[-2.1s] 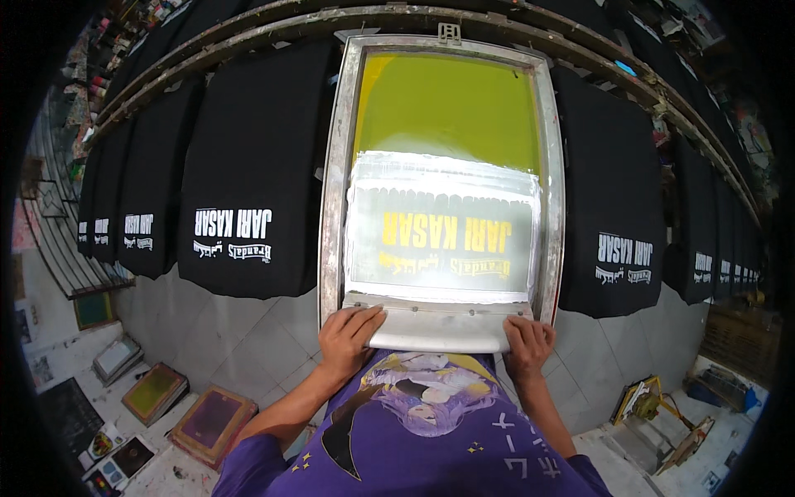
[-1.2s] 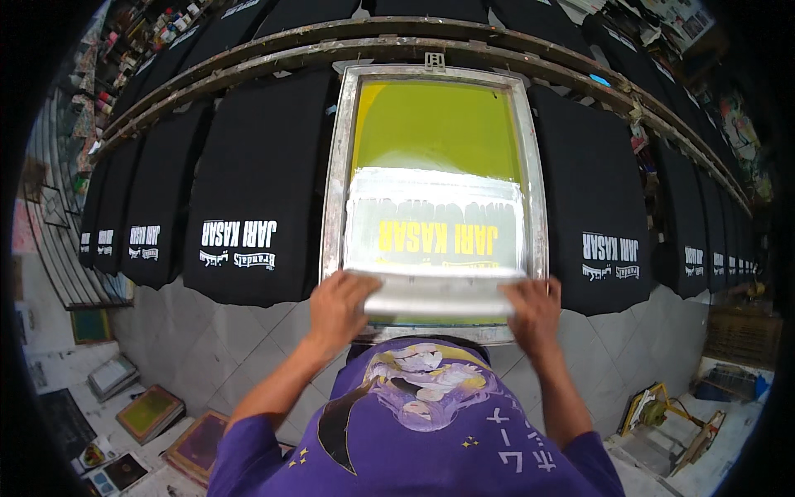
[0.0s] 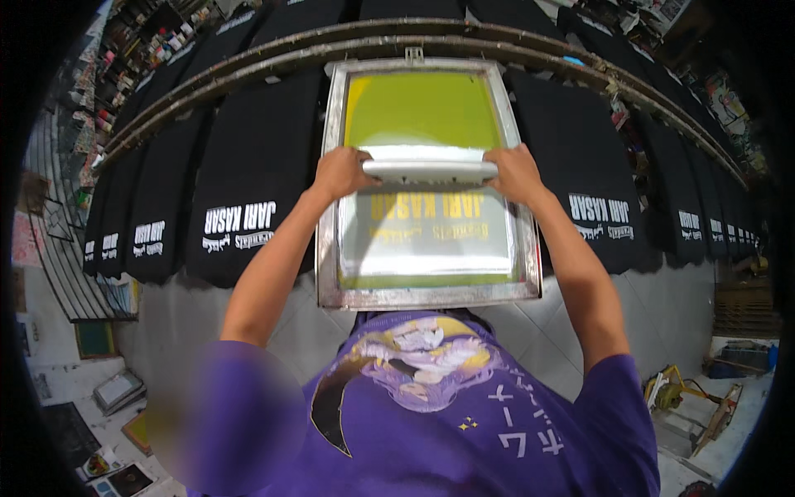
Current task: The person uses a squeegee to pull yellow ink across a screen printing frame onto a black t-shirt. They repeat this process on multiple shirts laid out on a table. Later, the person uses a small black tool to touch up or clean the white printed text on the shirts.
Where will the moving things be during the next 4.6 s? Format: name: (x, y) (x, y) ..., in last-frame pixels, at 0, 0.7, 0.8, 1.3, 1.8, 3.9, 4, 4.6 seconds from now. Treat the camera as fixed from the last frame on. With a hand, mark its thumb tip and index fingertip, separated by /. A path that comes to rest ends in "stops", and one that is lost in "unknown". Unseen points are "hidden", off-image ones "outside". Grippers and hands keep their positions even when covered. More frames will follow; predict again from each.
aluminium screen printing frame with green mesh: (425, 174) (425, 174) (425, 174) (425, 174) (425, 174) (525, 200) (541, 208) (585, 334)
aluminium squeegee: (429, 170) (430, 246) (430, 215) (427, 239) (428, 298) (494, 342) (505, 347) (487, 417)
left hand: (377, 183)/(368, 163) (367, 266)/(379, 241) (365, 241)/(377, 221) (365, 252)/(377, 232) (362, 307)/(374, 283) (423, 277)/(401, 268) (437, 280)/(414, 269) (493, 339)/(469, 312)
right hand: (492, 183)/(489, 167) (496, 255)/(490, 237) (496, 222)/(488, 207) (497, 247)/(487, 230) (495, 301)/(490, 287) (613, 299)/(601, 308) (619, 309)/(606, 319) (585, 447)/(573, 443)

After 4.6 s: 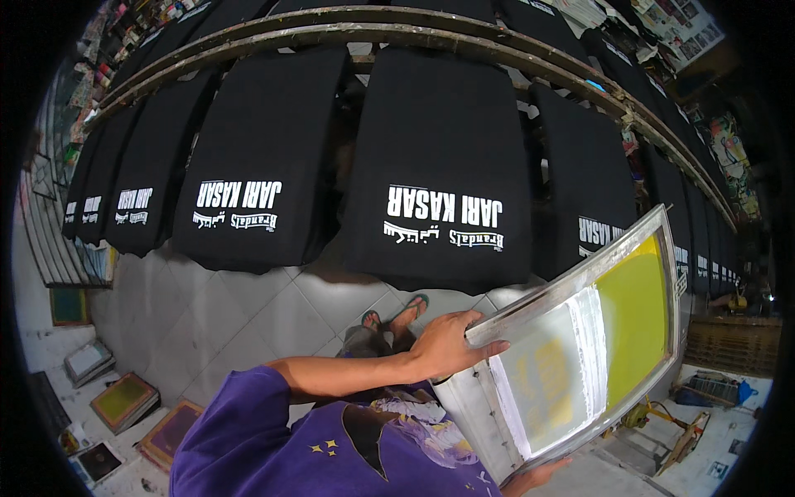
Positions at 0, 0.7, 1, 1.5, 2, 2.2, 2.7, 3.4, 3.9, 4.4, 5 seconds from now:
aluminium screen printing frame with green mesh: (581, 348) (614, 337) (590, 265) (457, 188) (444, 164) (442, 168) stops
aluminium squeegee: (481, 422) (544, 410) (544, 379) (449, 321) (437, 290) (439, 298) (438, 290) (447, 269) (448, 189) (447, 183) (449, 250)
left hand: (506, 348)/(479, 319) (560, 343)/(536, 328) (516, 323)/(488, 316) (344, 265)/(332, 274) (331, 239)/(326, 248) (332, 246)/(327, 250) (326, 246)/(320, 247) (376, 281)/(392, 248) (374, 188)/(386, 173) (380, 182)/(394, 169) (376, 255)/(389, 236)
right hand: (569, 455)/(555, 450) (615, 425)/(611, 426) (636, 356)/(621, 352) (565, 257)/(554, 266) (557, 229)/(548, 243) (557, 235)/(548, 249) (529, 251)/(551, 236) (508, 279)/(509, 266) (515, 207)/(515, 195) (510, 197)/(507, 191) (515, 265)/(513, 252)

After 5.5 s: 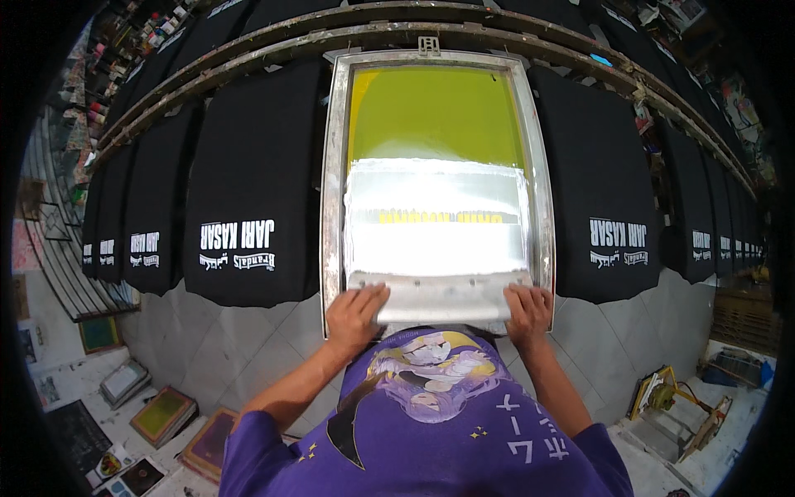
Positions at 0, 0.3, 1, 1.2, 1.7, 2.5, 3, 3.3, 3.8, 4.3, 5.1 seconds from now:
aluminium squeegee: (442, 298) (442, 251) (441, 240) (439, 274) (440, 238) (437, 252) (439, 301) (437, 317) (438, 185) (437, 322) (436, 191)
left hand: (372, 311)/(385, 290) (368, 264)/(379, 244) (371, 253)/(380, 232) (372, 287)/(382, 267) (371, 250)/(380, 230) (369, 263)/(378, 245) (369, 317)/(377, 294) (371, 328)/(379, 307) (381, 200)/(370, 174) (368, 335)/(377, 314) (378, 201)/(371, 182)
right hand: (511, 302)/(508, 290) (517, 261)/(513, 249) (515, 252)/(512, 241) (512, 282)/(507, 272) (514, 246)/(511, 239) (512, 262)/(507, 249) (522, 306)/(515, 296) (507, 319)/(505, 307) (503, 195)/(506, 179) (506, 325)/(505, 314) (507, 195)/(501, 178)

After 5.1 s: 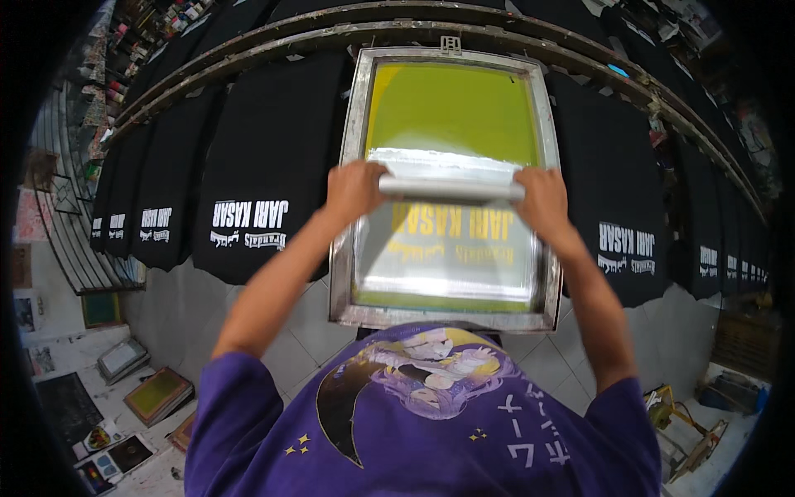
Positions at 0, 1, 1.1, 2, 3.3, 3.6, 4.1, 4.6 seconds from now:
aluminium screen printing frame with green mesh: (448, 179) (450, 183) (448, 182) (623, 291) (603, 213) (609, 206) (611, 207) (605, 211)
aluminium squeegee: (448, 188) (440, 310) (441, 310) (557, 392) (590, 326) (597, 318) stops
left hand: (391, 194)/(385, 175) (335, 279)/(334, 288) (333, 270)/(334, 286) (556, 335)/(532, 310) (546, 282)/(518, 283) (542, 275)/(519, 279) (542, 276)/(527, 278) (537, 279)/(521, 279)
right hand: (518, 197)/(513, 180) (549, 284)/(564, 275) (557, 276)/(563, 274) (650, 386)/(633, 387) (671, 279)/(656, 283) (669, 270)/(655, 277) (668, 270)/(658, 271) (660, 269)/(656, 271)

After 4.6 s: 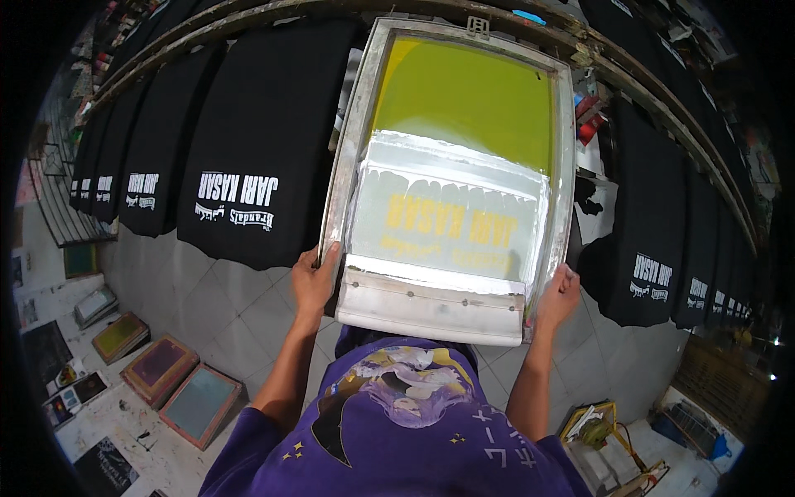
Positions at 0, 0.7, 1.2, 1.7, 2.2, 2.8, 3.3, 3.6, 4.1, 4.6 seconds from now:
aluminium screen printing frame with green mesh: (453, 174) (450, 172) (442, 157) stops
left hand: (335, 247)/(327, 245) (342, 239)/(326, 233) (305, 309)/(305, 305) (311, 396)/(316, 402) (282, 337)/(289, 332) (246, 329)/(249, 321) (207, 311)/(216, 315) (188, 322)/(193, 325) (177, 330)/(181, 331) (151, 334)/(158, 335)
right hand: (562, 265)/(559, 267) (569, 258)/(569, 248) (398, 378)/(405, 365) (376, 309)/(393, 311) (314, 283)/(317, 303) (264, 259)/(266, 275) (230, 239)/(241, 250) (197, 258)/(209, 261) (195, 238)/(205, 238) (126, 262)/(134, 256)

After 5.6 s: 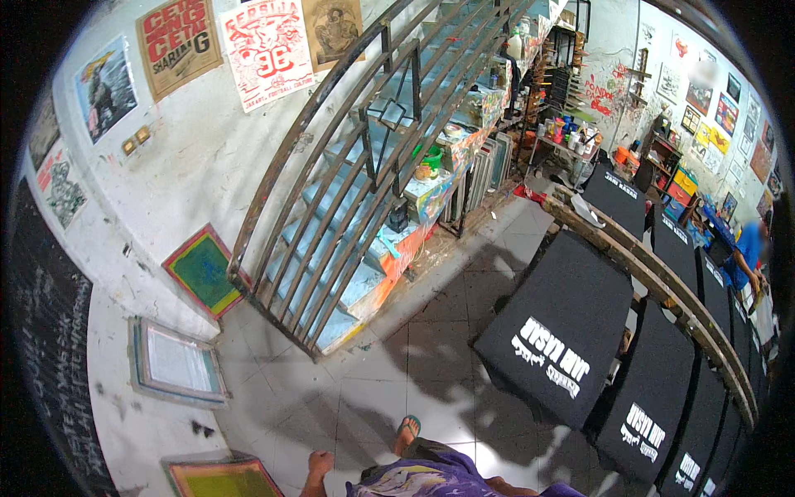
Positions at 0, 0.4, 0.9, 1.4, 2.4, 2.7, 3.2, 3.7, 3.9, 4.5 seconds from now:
left hand: (332, 450)/(332, 451) (381, 350)/(377, 352) (428, 236)/(426, 243) (486, 215)/(485, 222) (554, 164)/(549, 174) (582, 170)/(578, 175) (616, 166)/(613, 170) (630, 155)/(628, 157) (625, 142)/(624, 145) (588, 133)/(584, 134)
right hand: (479, 470)/(486, 481) (466, 382)/(465, 391) (474, 336)/(473, 349) (505, 292)/(506, 304) (567, 179)/(567, 189) (593, 165)/(593, 174) (626, 168)/(626, 174) (643, 177)/(644, 183) (648, 175)/(648, 180) (644, 158)/(645, 162)

